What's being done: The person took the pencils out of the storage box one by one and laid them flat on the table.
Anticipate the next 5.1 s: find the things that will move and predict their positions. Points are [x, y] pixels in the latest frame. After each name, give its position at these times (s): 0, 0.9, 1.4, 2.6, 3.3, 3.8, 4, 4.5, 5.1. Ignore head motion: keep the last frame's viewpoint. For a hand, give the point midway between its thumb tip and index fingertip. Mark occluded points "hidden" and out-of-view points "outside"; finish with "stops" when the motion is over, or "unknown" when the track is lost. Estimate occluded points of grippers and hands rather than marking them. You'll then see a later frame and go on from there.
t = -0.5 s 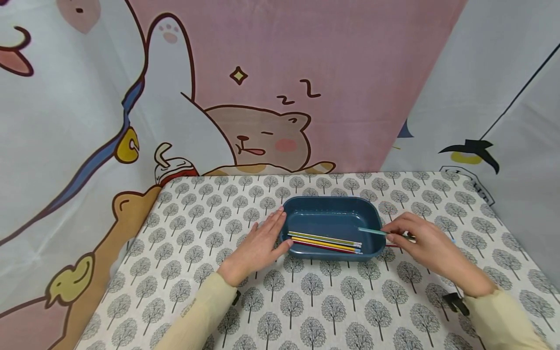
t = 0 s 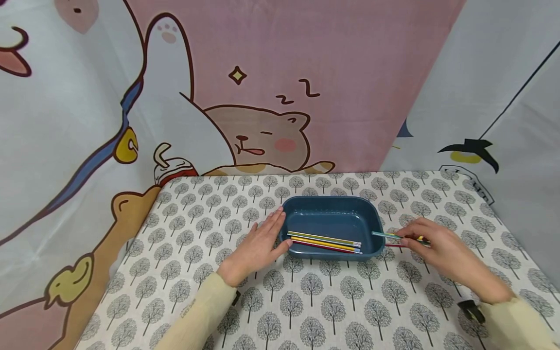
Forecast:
teal pencil: [409, 239] [421, 248] [423, 251] stops
right hand: [407, 241] [424, 250] [423, 253] [415, 255] [414, 257] [415, 256] [416, 255] [417, 238] [375, 223]

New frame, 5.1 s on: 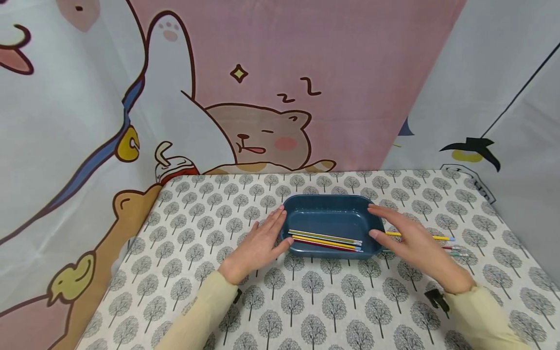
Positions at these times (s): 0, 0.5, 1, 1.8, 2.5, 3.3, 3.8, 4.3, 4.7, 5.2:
yellow pencil with dark stripes: [326, 236] [326, 236] [326, 236] [326, 236] [326, 236] [324, 238] [327, 238] [333, 231] [339, 225] [344, 221]
right hand: [376, 222] [346, 218] [324, 220] [316, 233] [316, 236] [318, 237] [320, 237] [323, 231] [327, 224] [333, 219]

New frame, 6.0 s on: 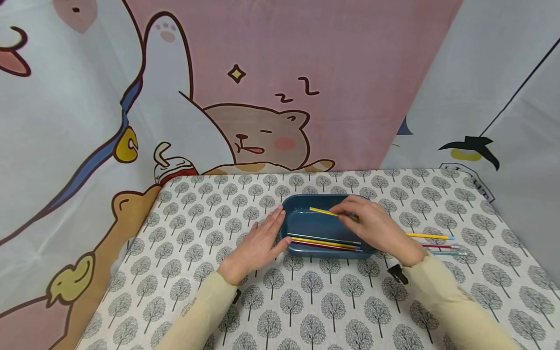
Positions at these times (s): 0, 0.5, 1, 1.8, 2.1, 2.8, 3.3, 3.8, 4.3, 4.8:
yellow pencil with dark stripes: [346, 216] [359, 218] [374, 222] [396, 231] [402, 236] [414, 246] [422, 252] [423, 256] stops
right hand: [342, 215] [356, 217] [371, 221] [395, 231] [401, 237] [412, 247] [419, 253] [422, 257] [421, 259] [418, 261]

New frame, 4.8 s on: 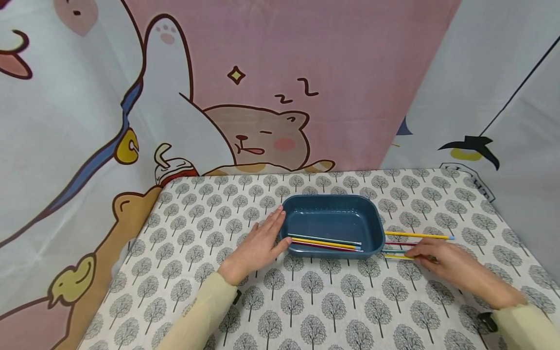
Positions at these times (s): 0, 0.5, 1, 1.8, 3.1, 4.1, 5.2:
right hand: [418, 261] [417, 263] [416, 263] [415, 264] [416, 247] [347, 220] [315, 229]

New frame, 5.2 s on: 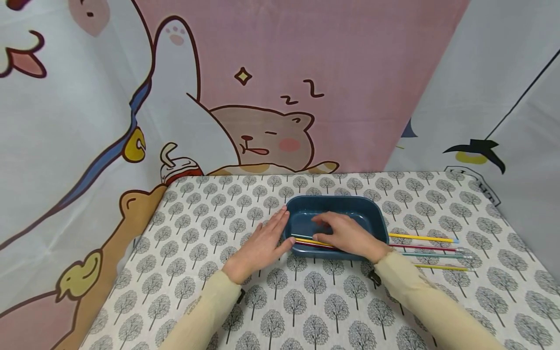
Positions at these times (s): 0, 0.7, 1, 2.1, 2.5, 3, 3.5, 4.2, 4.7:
teal pencil: [312, 237] [312, 237] [312, 237] [328, 240] [331, 236] [335, 231] [339, 225] [352, 222] [366, 224]
right hand: [319, 229] [316, 239] [317, 241] [320, 242] [322, 237] [325, 231] [330, 224] [342, 222] [357, 223]

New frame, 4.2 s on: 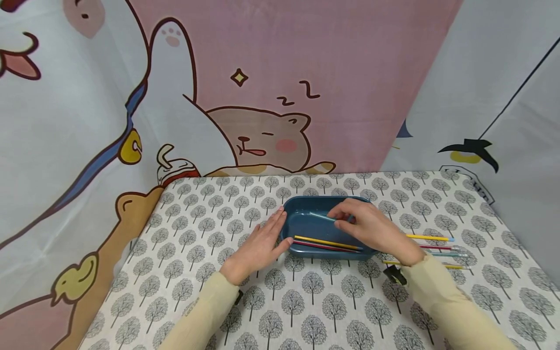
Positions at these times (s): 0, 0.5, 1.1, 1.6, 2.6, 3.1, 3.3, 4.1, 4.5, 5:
teal pencil: [346, 221] [359, 223] [375, 228] [390, 234] [409, 250] [417, 257] [420, 262] [424, 270] stops
right hand: [339, 221] [353, 222] [371, 227] [385, 233] [405, 249] [410, 258] [412, 263] [417, 271] [415, 272] [413, 275]

